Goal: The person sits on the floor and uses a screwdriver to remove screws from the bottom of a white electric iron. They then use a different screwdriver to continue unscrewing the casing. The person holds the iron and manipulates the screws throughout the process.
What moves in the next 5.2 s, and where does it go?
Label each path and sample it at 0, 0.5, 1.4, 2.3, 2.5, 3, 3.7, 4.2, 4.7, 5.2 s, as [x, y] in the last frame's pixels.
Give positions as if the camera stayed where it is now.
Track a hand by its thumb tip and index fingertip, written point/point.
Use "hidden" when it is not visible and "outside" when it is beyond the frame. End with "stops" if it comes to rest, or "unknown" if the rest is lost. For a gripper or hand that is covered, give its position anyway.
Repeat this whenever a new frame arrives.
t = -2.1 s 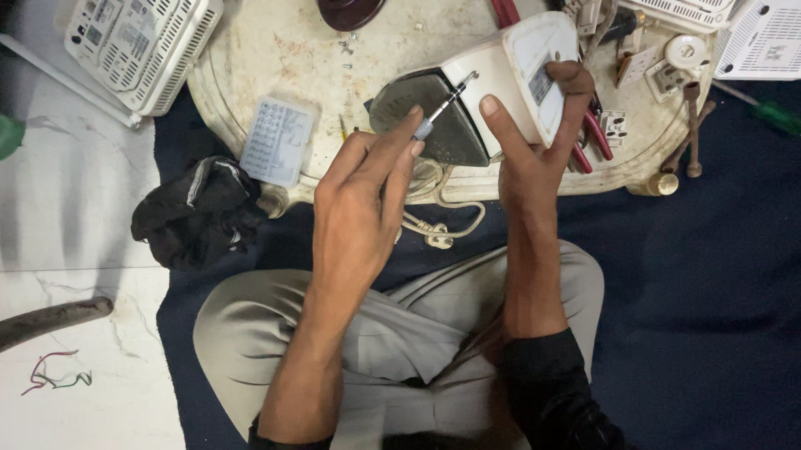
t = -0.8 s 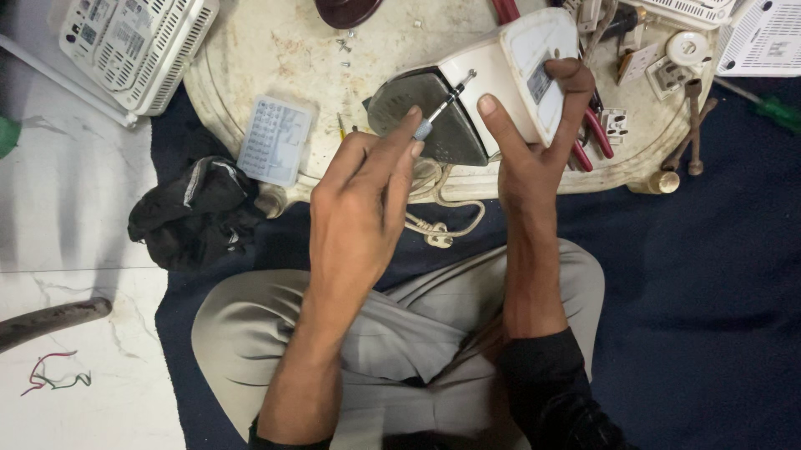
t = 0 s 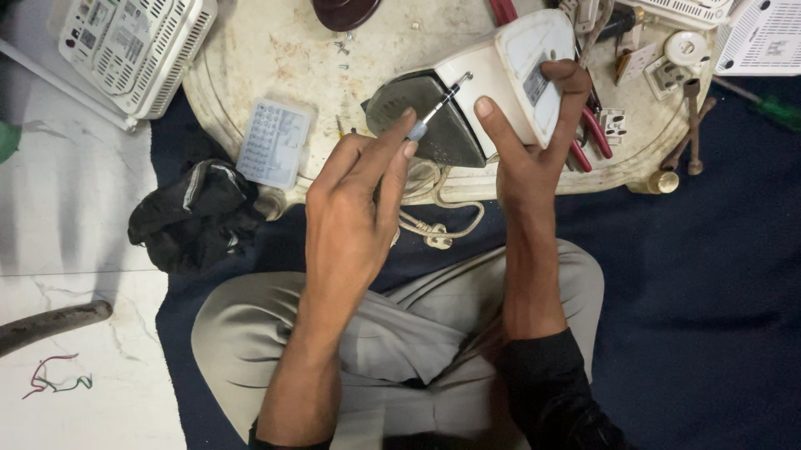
screwdriver with light green and grey handle: [417, 131] [418, 131] [407, 128] [405, 141] [405, 143] [403, 136] [406, 133] [410, 136] [415, 132] [424, 134]
left hand: [407, 151]/[406, 111] [410, 150]/[409, 109] [402, 163]/[406, 112] [394, 152]/[399, 151] [389, 148]/[401, 175] [404, 153]/[388, 118] [404, 152]/[394, 119] [406, 162]/[400, 122] [412, 157]/[404, 115] [416, 163]/[420, 122]

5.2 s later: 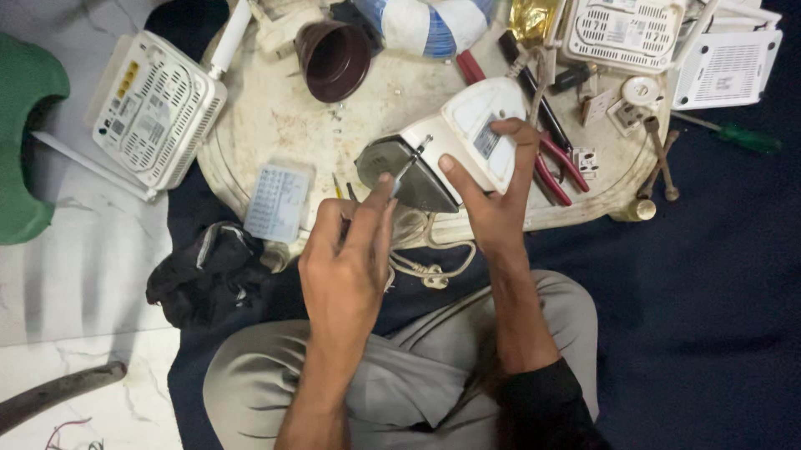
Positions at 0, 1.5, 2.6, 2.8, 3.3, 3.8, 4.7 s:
screwdriver with light green and grey handle: [393, 188] [386, 197] [387, 190] [394, 188] [378, 199] [388, 195] [391, 193]
left hand: [391, 211]/[386, 178] [393, 217]/[372, 217] [388, 213]/[356, 215] [396, 192]/[388, 206] [378, 219]/[367, 194] [387, 183]/[397, 219] [388, 198]/[405, 206]
right hand: [443, 165]/[491, 128] [436, 172]/[485, 132] [435, 171]/[487, 132] [439, 173]/[489, 132] [431, 184]/[479, 141] [435, 171]/[483, 132] [434, 167]/[483, 136]

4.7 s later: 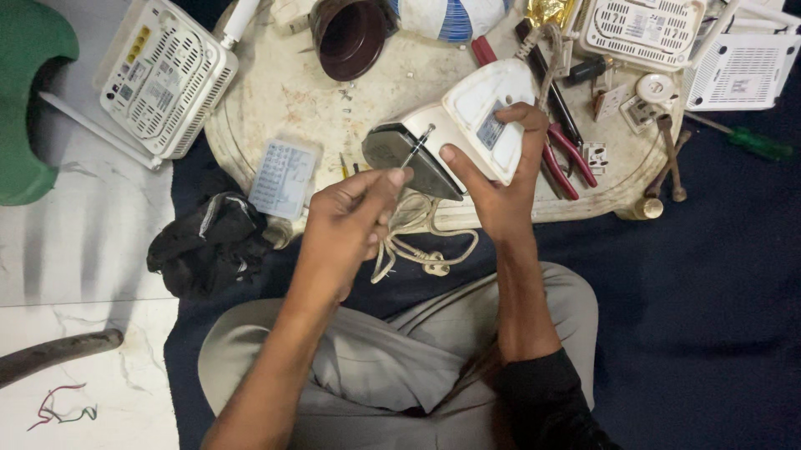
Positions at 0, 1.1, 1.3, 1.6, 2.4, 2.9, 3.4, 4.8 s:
white electric iron: [451, 131] [451, 134] [452, 132] [454, 132] [461, 128] [466, 136] [472, 138] [452, 135]
screwdriver with light green and grey handle: [399, 172] [395, 166] [396, 169] [393, 160] [407, 164] [417, 170] [422, 172] [398, 189]
left hand: [397, 176]/[413, 188] [397, 168]/[385, 147] [398, 159]/[410, 186] [397, 175]/[369, 172] [400, 184]/[385, 169] [414, 188]/[396, 177] [420, 187]/[407, 178] [385, 197]/[407, 222]
right hand: [444, 151]/[496, 120] [444, 156]/[500, 120] [446, 156]/[500, 115] [445, 157]/[501, 113] [512, 127]/[521, 110] [506, 133]/[512, 86] [494, 140]/[515, 85] [467, 155]/[488, 90]

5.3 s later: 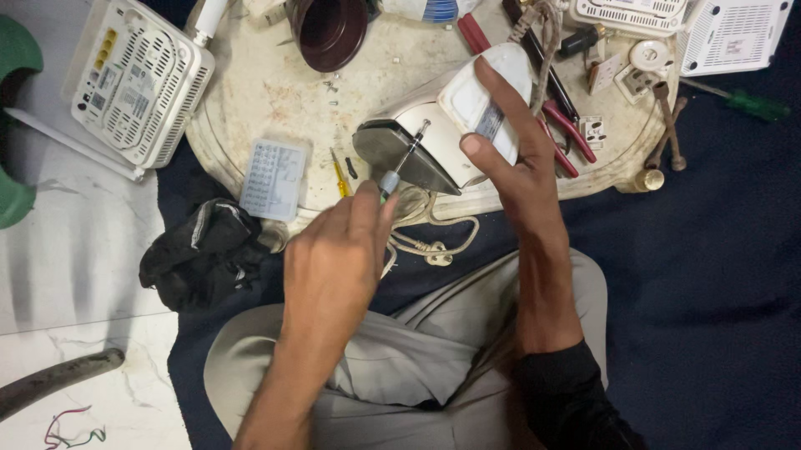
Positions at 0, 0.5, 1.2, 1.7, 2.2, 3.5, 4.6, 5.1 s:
screwdriver with light green and grey handle: [389, 183] [391, 187] [393, 182] [398, 179] [408, 183] [407, 183] [397, 174] [391, 168]
left hand: [395, 203]/[373, 191] [391, 203]/[398, 215] [400, 197]/[381, 177] [401, 193]/[386, 186] [396, 190]/[426, 202] [411, 200]/[397, 180] [403, 188]/[383, 168] [395, 185]/[371, 159]
right hand: [465, 147]/[484, 73] [476, 147]/[490, 74] [472, 148]/[491, 73] [474, 140]/[494, 68] [483, 137]/[502, 69] [483, 138]/[501, 69] [469, 144]/[489, 75] [469, 144]/[488, 74]

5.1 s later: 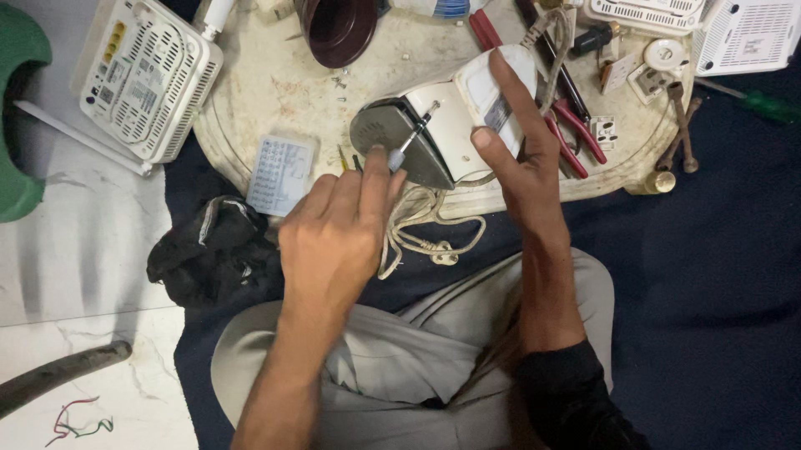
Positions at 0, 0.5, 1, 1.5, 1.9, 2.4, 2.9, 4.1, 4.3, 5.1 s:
white electric iron: [447, 120] [446, 119] [446, 122] [453, 127] [447, 130] [454, 129] [460, 117] [458, 123] [459, 119] [456, 98]
screwdriver with light green and grey handle: [396, 160] [392, 169] [400, 161] [394, 175] [392, 157] [411, 150] [413, 159] [449, 175] [447, 172] [413, 156]
left hand: [399, 177]/[375, 151] [382, 173]/[387, 189] [400, 188]/[387, 159] [400, 183]/[384, 174] [420, 166]/[399, 137] [443, 165]/[420, 133] [429, 168]/[419, 144] [464, 185]/[451, 160] [464, 184]/[449, 157] [434, 160]/[415, 140]
right hand: [475, 136]/[497, 64] [476, 144]/[496, 69] [475, 143]/[497, 69] [496, 137]/[504, 64] [460, 149]/[498, 70] [496, 131]/[519, 69] [542, 101]/[536, 62] [525, 111]/[527, 69] [524, 113]/[532, 68] [526, 116]/[526, 65]

